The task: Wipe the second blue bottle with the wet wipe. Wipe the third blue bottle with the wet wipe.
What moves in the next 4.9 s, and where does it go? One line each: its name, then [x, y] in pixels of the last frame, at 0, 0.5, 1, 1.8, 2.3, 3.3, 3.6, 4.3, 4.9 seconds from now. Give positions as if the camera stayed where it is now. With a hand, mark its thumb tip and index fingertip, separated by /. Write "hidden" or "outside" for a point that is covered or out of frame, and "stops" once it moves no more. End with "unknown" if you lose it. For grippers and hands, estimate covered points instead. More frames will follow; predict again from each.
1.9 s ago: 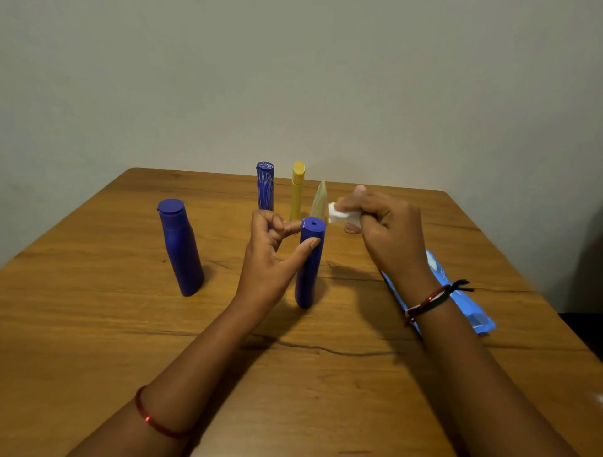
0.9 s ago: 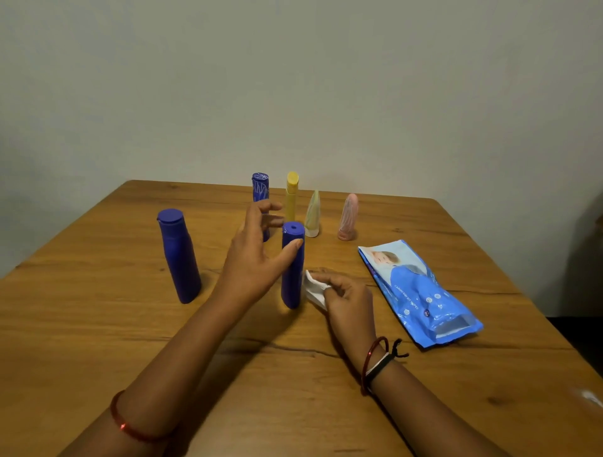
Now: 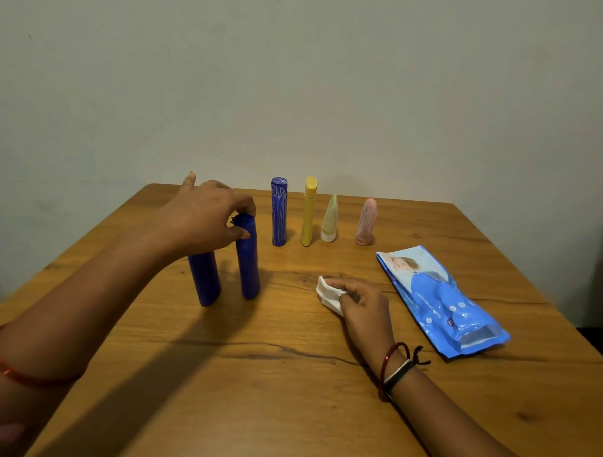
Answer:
small blue bottle: [279, 212] [279, 212] [279, 212] [282, 213] [304, 192] [361, 242] [356, 233] [362, 248] [361, 251]
white wet wipe: [329, 295] [329, 296] [330, 293] [339, 283] [369, 265] [398, 227] [344, 243] [381, 239] [357, 246]
left hand: [247, 227]/[254, 210] [255, 228]/[254, 209] [277, 217]/[275, 187] [286, 184]/[276, 177] [281, 165]/[276, 154] [329, 261]/[325, 258] [320, 257]/[321, 257] [328, 262]/[323, 259] [327, 261]/[323, 256]
right hand: [343, 296]/[324, 276] [343, 295]/[325, 276] [343, 295]/[324, 274] [352, 287]/[334, 264] [383, 271]/[370, 248] [406, 259]/[405, 221] [355, 281]/[340, 244] [390, 273]/[380, 236] [370, 286]/[356, 244]

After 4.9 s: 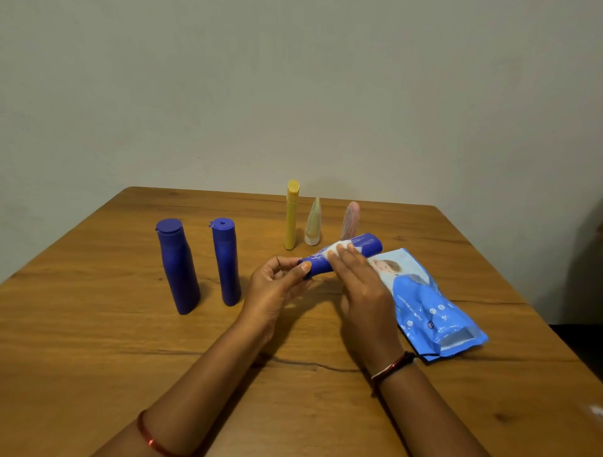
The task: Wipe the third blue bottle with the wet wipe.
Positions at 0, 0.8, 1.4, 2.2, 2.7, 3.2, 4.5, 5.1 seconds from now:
small blue bottle: [340, 255] [338, 258] [337, 268] [341, 270] [338, 280] stops
white wet wipe: [338, 250] [319, 256] [331, 258] [317, 265] [358, 264] [355, 263] [335, 266] [364, 266]
left hand: [307, 265]/[304, 261] [308, 269]/[303, 258] [312, 274]/[309, 261] [315, 279]/[308, 262] [310, 283]/[299, 259] [311, 285]/[301, 254] [311, 283]/[311, 265] [303, 277]/[304, 256]
right hand: [351, 290]/[336, 248] [332, 295]/[314, 256] [347, 288]/[330, 254] [332, 297]/[314, 260] [369, 280]/[357, 258] [367, 283]/[354, 260] [347, 296]/[333, 268] [377, 284]/[360, 264]

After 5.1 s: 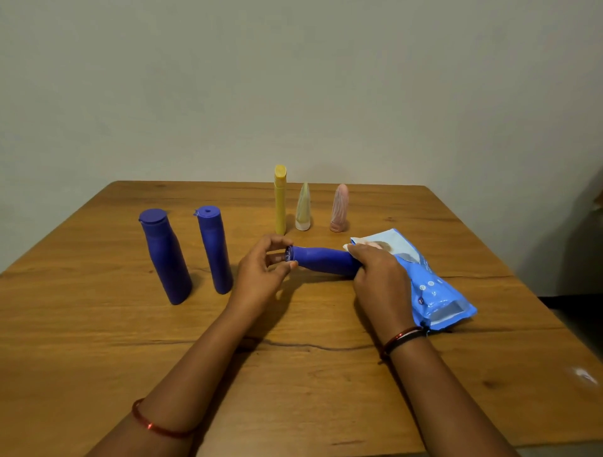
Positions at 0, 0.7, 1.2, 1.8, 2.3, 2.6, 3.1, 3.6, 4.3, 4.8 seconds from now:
small blue bottle: [327, 261] [323, 257] [326, 258] [326, 256] [328, 257] [330, 258] [324, 262] [338, 267] [331, 259] [332, 260]
white wet wipe: [353, 247] [327, 250] [314, 251] [311, 248] [315, 251] [307, 256] [313, 245] [311, 250] [321, 257] [313, 255]
left hand: [293, 262]/[293, 240] [293, 262]/[289, 245] [295, 267]/[290, 251] [301, 265]/[292, 253] [298, 265]/[297, 243] [300, 267]/[296, 248] [305, 266]/[301, 246] [304, 272]/[298, 240] [297, 271]/[286, 224] [296, 268]/[286, 231]
right hand: [367, 265]/[350, 246] [343, 273]/[324, 248] [323, 278]/[310, 248] [324, 280]/[305, 247] [332, 275]/[313, 246] [324, 283]/[305, 255] [329, 267]/[315, 238] [322, 276]/[309, 249] [337, 277]/[321, 260] [328, 280]/[310, 254]

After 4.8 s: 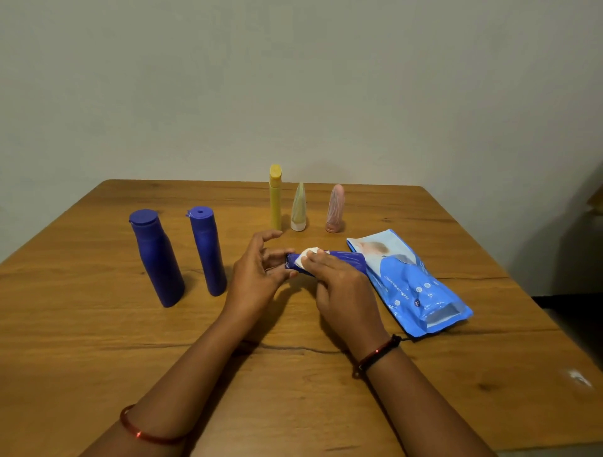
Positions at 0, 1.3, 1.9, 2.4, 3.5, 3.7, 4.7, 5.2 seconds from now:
small blue bottle: [328, 262] [320, 257] [320, 253] [322, 254] [328, 252] [325, 253] [316, 259] [316, 242]
white wet wipe: [308, 256] [345, 248] [343, 244] [344, 241] [358, 240] [344, 238] [310, 240] [363, 246]
left hand: [291, 270]/[281, 232] [291, 261]/[289, 246] [289, 263]/[288, 245] [290, 264]/[291, 245] [292, 262]/[300, 242] [292, 261]/[298, 242] [303, 265]/[298, 224] [274, 244]/[273, 223]
right hand: [324, 282]/[305, 256] [360, 268]/[347, 246] [360, 269]/[342, 242] [360, 269]/[343, 240] [371, 259]/[356, 231] [361, 264]/[343, 232] [330, 268]/[310, 235] [370, 252]/[361, 224]

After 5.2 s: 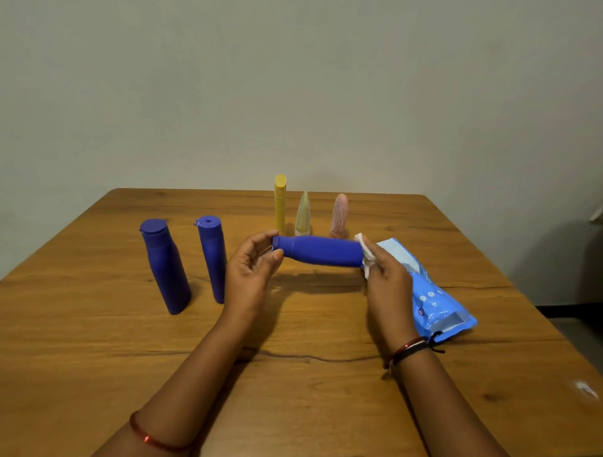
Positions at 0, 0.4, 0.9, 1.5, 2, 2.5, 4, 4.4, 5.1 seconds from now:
small blue bottle: [319, 251] [320, 249] [319, 251] [285, 274] [283, 279] [287, 278] [287, 280] [281, 280] [295, 275]
white wet wipe: [366, 254] [365, 253] [359, 267] [341, 253] [277, 239] [296, 241] [296, 233] [304, 288] [310, 270]
left hand: [279, 253]/[278, 232] [279, 254]/[278, 233] [288, 256]/[282, 232] [296, 246]/[270, 210] [298, 255]/[268, 214] [301, 255]/[273, 223] [306, 259]/[268, 221] [298, 250]/[292, 230] [288, 238]/[295, 223]
right hand: [373, 261]/[364, 233] [357, 257]/[364, 232] [354, 262]/[358, 245] [348, 255]/[338, 228] [306, 253]/[275, 233] [339, 257]/[300, 236] [320, 234]/[288, 226] [307, 287]/[290, 260] [318, 282]/[309, 253]

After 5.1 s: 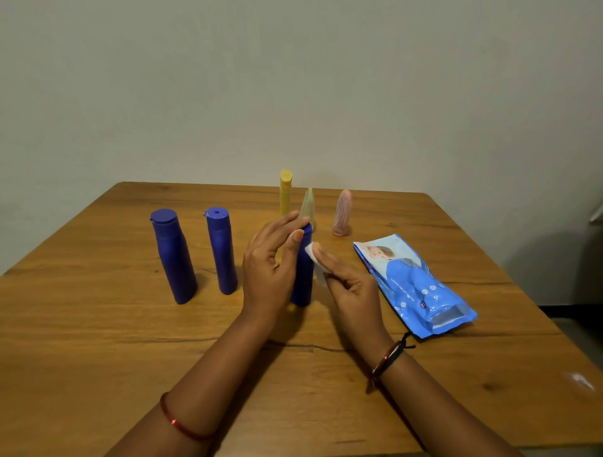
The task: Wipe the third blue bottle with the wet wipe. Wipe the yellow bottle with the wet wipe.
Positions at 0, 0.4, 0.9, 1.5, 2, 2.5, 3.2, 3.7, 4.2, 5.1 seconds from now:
small blue bottle: [302, 266] [302, 264] [300, 264] [281, 249] [256, 244] [253, 247] stops
yellow bottle: [285, 202] [285, 202] [285, 202] [285, 202] [285, 202] [285, 202] [285, 202] [285, 202] [285, 202] [288, 186]
white wet wipe: [316, 262] [316, 285] [309, 303] [321, 272] [320, 274] [321, 273] [321, 275] [321, 274] [328, 271] [330, 267]
left hand: [296, 229]/[303, 215] [302, 232]/[303, 214] [302, 231]/[301, 213] [290, 224]/[297, 195] [263, 216]/[271, 198] [256, 217]/[265, 198] [258, 231]/[268, 206] [266, 212]/[271, 184] [287, 186]/[285, 153] [291, 170]/[286, 143]
right hand: [323, 274]/[316, 245] [326, 296]/[313, 269] [317, 309]/[300, 299] [335, 274]/[314, 257] [333, 277]/[313, 260] [334, 276]/[314, 259] [333, 276]/[314, 260] [333, 276]/[313, 259] [339, 275]/[322, 256] [340, 271]/[325, 254]

